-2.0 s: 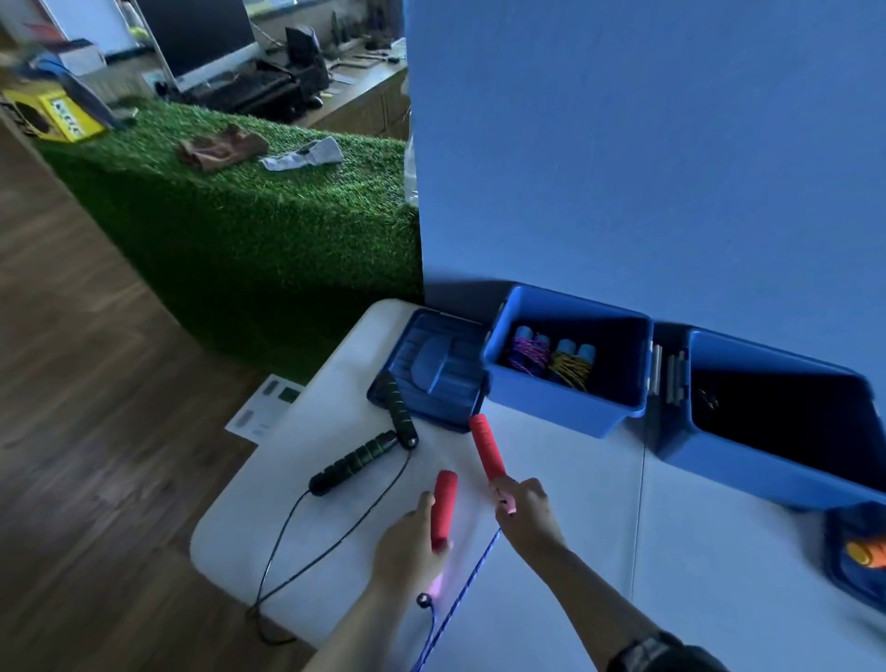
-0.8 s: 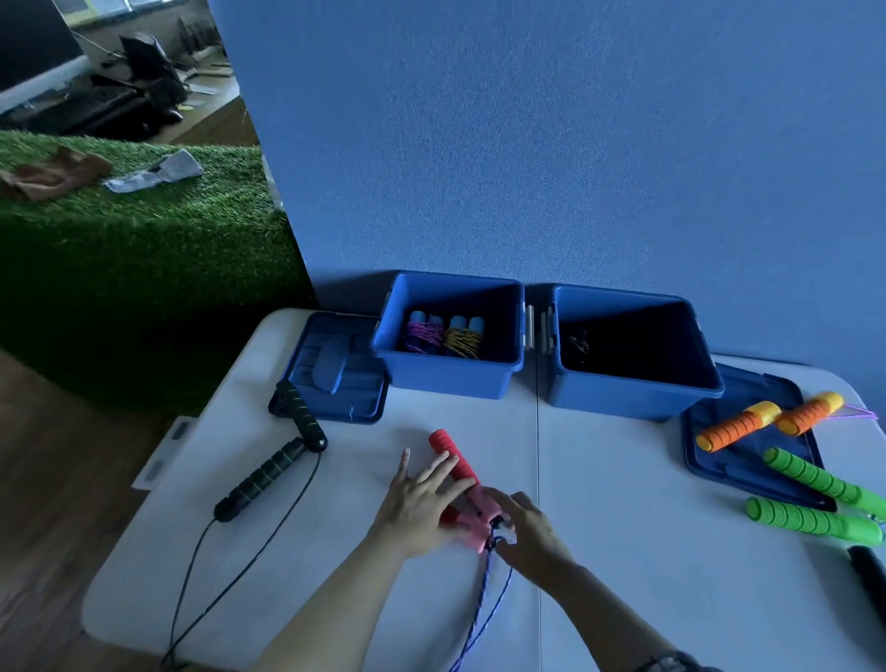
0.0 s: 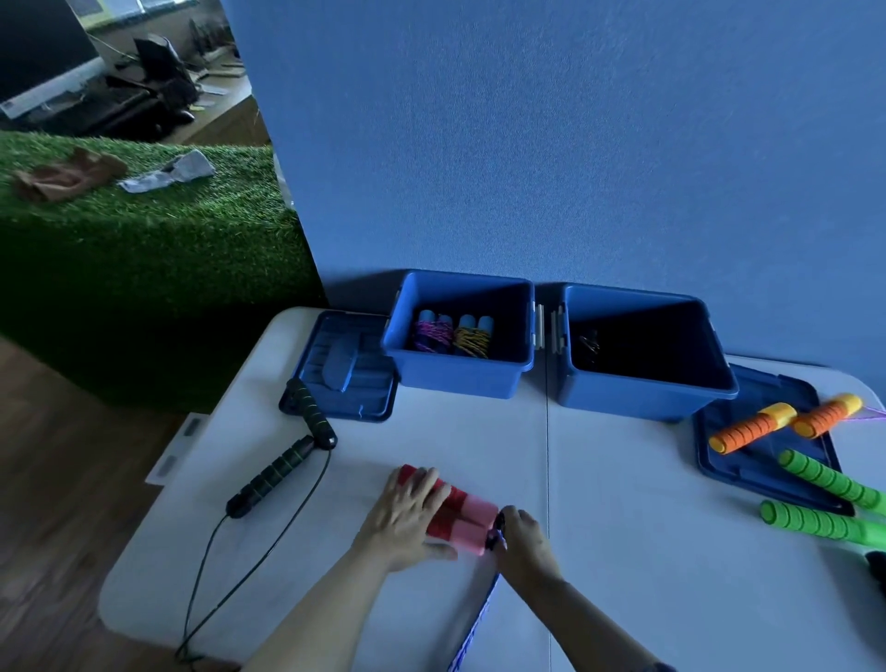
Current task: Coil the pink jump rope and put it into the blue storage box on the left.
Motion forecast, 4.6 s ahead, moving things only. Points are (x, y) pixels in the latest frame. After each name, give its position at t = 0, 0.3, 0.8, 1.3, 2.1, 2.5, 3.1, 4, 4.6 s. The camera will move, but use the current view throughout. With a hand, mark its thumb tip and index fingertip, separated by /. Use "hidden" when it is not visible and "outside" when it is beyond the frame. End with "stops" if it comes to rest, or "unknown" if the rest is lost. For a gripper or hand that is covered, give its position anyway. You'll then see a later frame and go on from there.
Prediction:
pink and red handled jump rope with blue cord: (450, 513) (451, 515) (468, 428) (463, 291) (374, 251) (394, 299) (523, 461) (433, 370) (502, 447)
left hand: (452, 553)/(424, 517) (444, 550)/(444, 510) (479, 460)/(481, 413) (473, 322)/(492, 297) (398, 255)/(401, 230) (412, 337)/(426, 324) (531, 514)/(529, 407) (440, 371)/(420, 337) (514, 502)/(507, 399)
right hand: (497, 538)/(501, 527) (513, 527)/(497, 516) (516, 394)/(494, 386) (513, 264)/(490, 270) (482, 353)/(488, 382) (553, 345)/(551, 361) (553, 358)/(551, 371) (473, 429)/(482, 431) (523, 390)/(516, 385)

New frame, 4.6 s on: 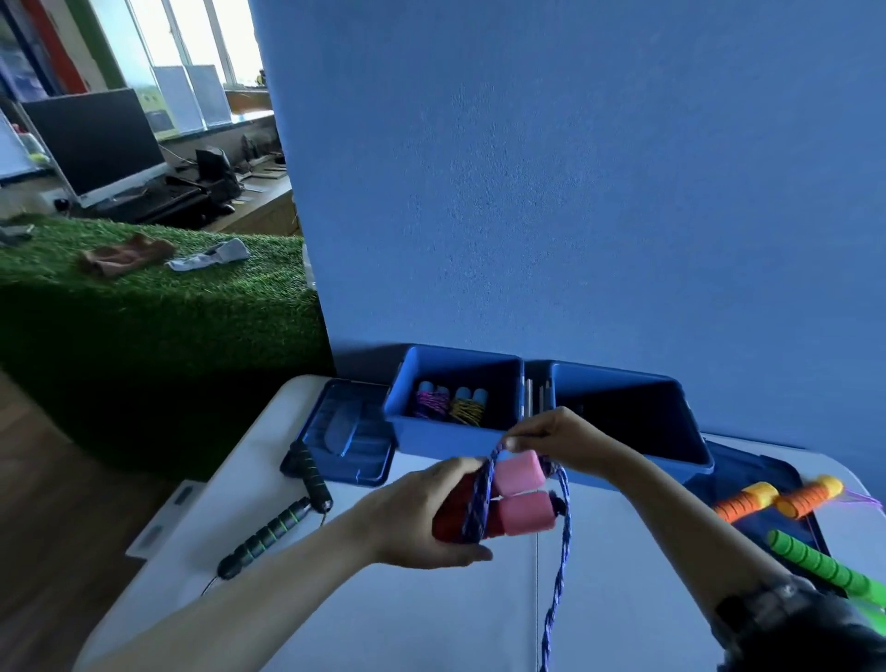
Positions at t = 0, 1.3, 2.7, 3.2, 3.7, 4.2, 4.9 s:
pink and red handled jump rope with blue cord: (485, 503) (457, 503) (448, 534) (406, 442) (434, 505) (467, 544) (478, 549)
left hand: (492, 551)/(489, 456) (464, 537)/(459, 459) (443, 567)/(446, 504) (420, 461)/(395, 407) (435, 526)/(437, 474) (479, 562)/(471, 498) (487, 565)/(491, 508)
right hand: (506, 452)/(500, 447) (494, 437)/(488, 451) (496, 469)/(504, 490) (469, 528)/(454, 534) (466, 519)/(467, 528) (485, 504)/(480, 507) (497, 502)/(484, 500)

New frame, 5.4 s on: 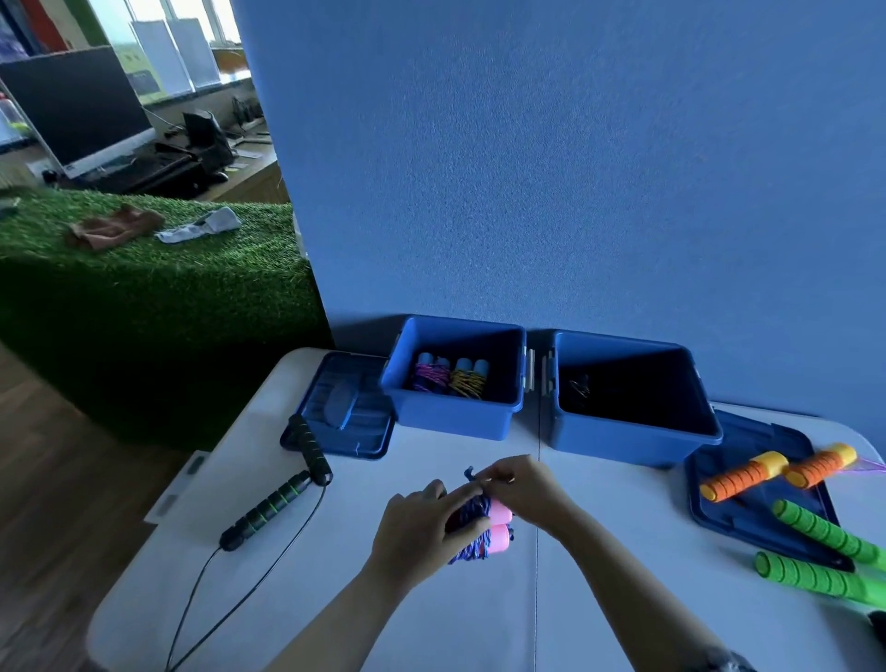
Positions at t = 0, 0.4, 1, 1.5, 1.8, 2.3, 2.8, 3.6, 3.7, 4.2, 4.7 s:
pink and red handled jump rope with blue cord: (475, 524) (468, 512) (464, 503) (462, 502) (460, 503) (455, 493) (472, 496) (473, 479) (471, 477) (461, 392) (435, 370)
left hand: (485, 519)/(483, 484) (479, 505)/(469, 481) (471, 493)/(456, 452) (467, 499)/(459, 459) (463, 500)/(461, 463) (449, 476)/(456, 450) (461, 469)/(469, 465) (459, 448)/(462, 449) (454, 449)/(458, 444) (409, 367)/(395, 356) (397, 359)/(391, 349)
right hand: (487, 481)/(479, 486) (514, 491)/(502, 501) (499, 461)/(490, 469) (498, 463)/(494, 472) (496, 470)/(494, 481) (493, 462)/(485, 451) (483, 466)/(485, 472) (459, 499)/(477, 450) (459, 499)/(473, 454) (447, 398)/(476, 363) (418, 361)/(434, 344)

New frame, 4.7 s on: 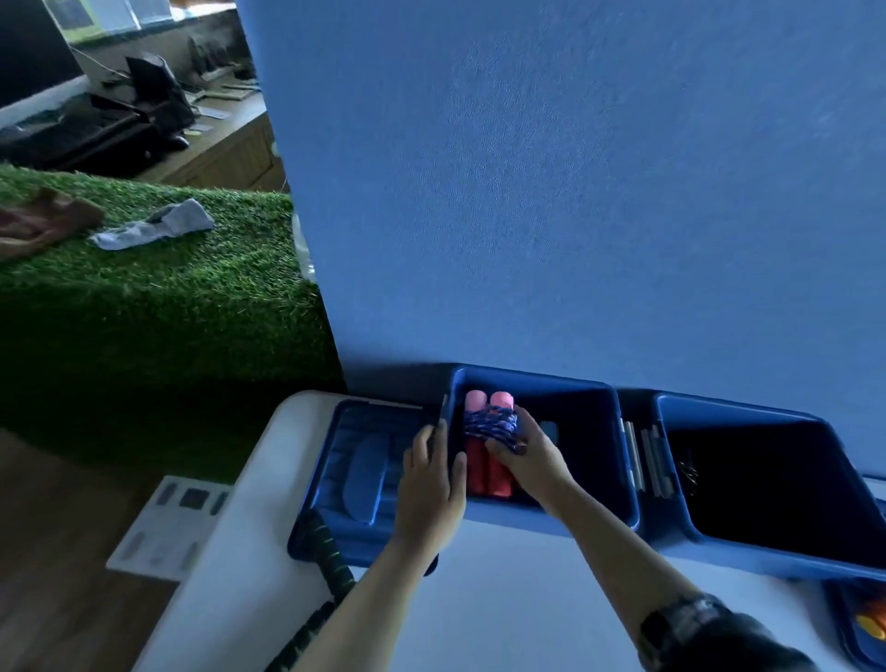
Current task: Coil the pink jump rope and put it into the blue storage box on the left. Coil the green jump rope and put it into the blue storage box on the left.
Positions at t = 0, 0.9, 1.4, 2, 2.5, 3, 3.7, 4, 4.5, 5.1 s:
dark green and black jump rope: (330, 589) (330, 589) (325, 611) (389, 652) outside outside outside outside outside (847, 606)
left hand: (461, 453)/(441, 422) (394, 511)/(374, 474) outside/(285, 635) outside/(350, 666) outside outside outside outside outside outside
right hand: (484, 446)/(499, 413) (442, 484)/(460, 447) (340, 630)/(328, 589) outside outside outside outside outside outside outside

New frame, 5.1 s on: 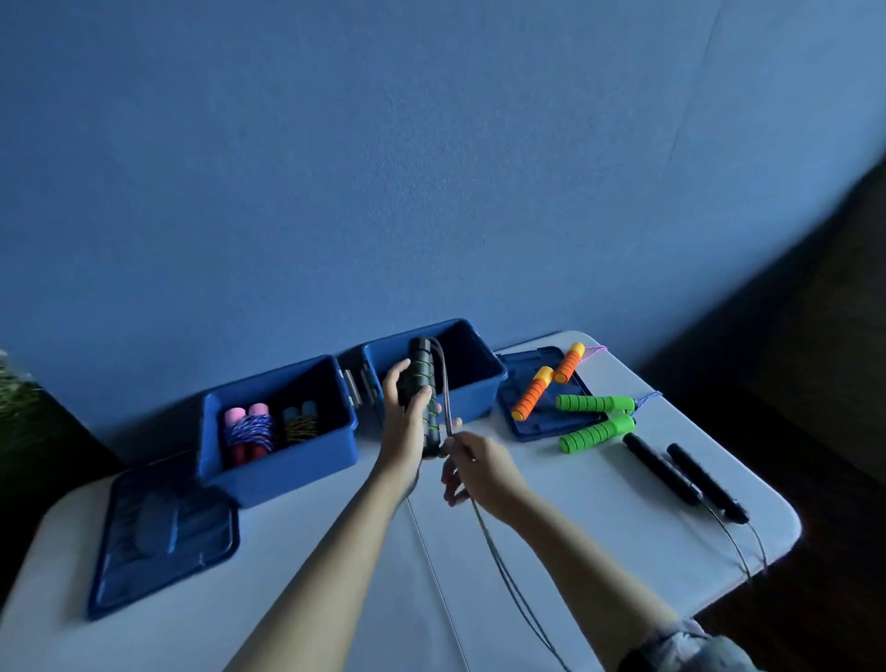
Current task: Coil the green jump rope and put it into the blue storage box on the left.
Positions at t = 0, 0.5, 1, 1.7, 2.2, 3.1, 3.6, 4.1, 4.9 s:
dark green and black jump rope: (422, 391) (349, 388) (347, 403) (474, 527) (411, 409) (468, 525) (407, 432) (425, 493) (445, 460)
left hand: (426, 390)/(415, 361) (362, 394)/(347, 371) (356, 416)/(356, 388) (469, 555)/(455, 462) (389, 419)/(388, 406) (456, 535)/(453, 494) (386, 445)/(384, 416) (420, 505)/(418, 479) (443, 484)/(431, 436)
right hand: (452, 444)/(443, 460) (459, 498)/(475, 528) (479, 496)/(492, 522) (490, 437)/(488, 445) (437, 529)/(429, 552) (466, 474)/(464, 481) (446, 514)/(434, 536) (450, 498)/(454, 507) (479, 474)/(469, 486)

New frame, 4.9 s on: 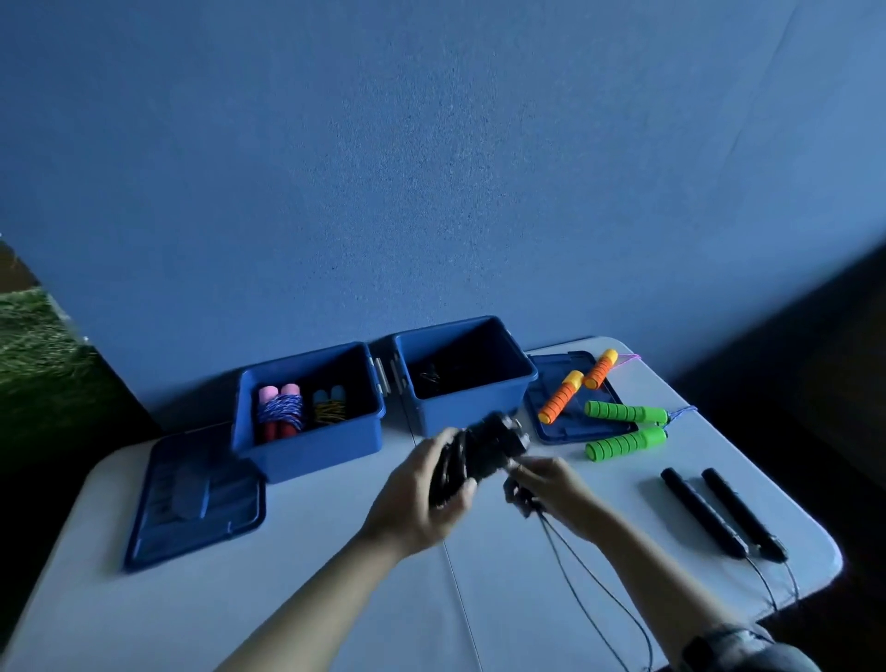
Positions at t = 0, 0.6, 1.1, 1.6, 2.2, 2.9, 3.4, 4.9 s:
dark green and black jump rope: (473, 454) (438, 448) (536, 551) (506, 479) (438, 468) (453, 526) (483, 521) (423, 488)
left hand: (472, 478)/(461, 429) (446, 461)/(423, 417) (521, 560)/(523, 510) (519, 501)/(493, 447) (443, 481)/(403, 445) (449, 554)/(438, 507) (477, 548)/(475, 507) (431, 511)/(406, 476)
right hand: (505, 472)/(495, 483) (479, 502)/(483, 516) (532, 492)/(533, 501) (532, 493)/(526, 515) (495, 538)/(499, 547) (502, 485)/(497, 503) (492, 479)/(513, 502) (515, 526)/(515, 529)

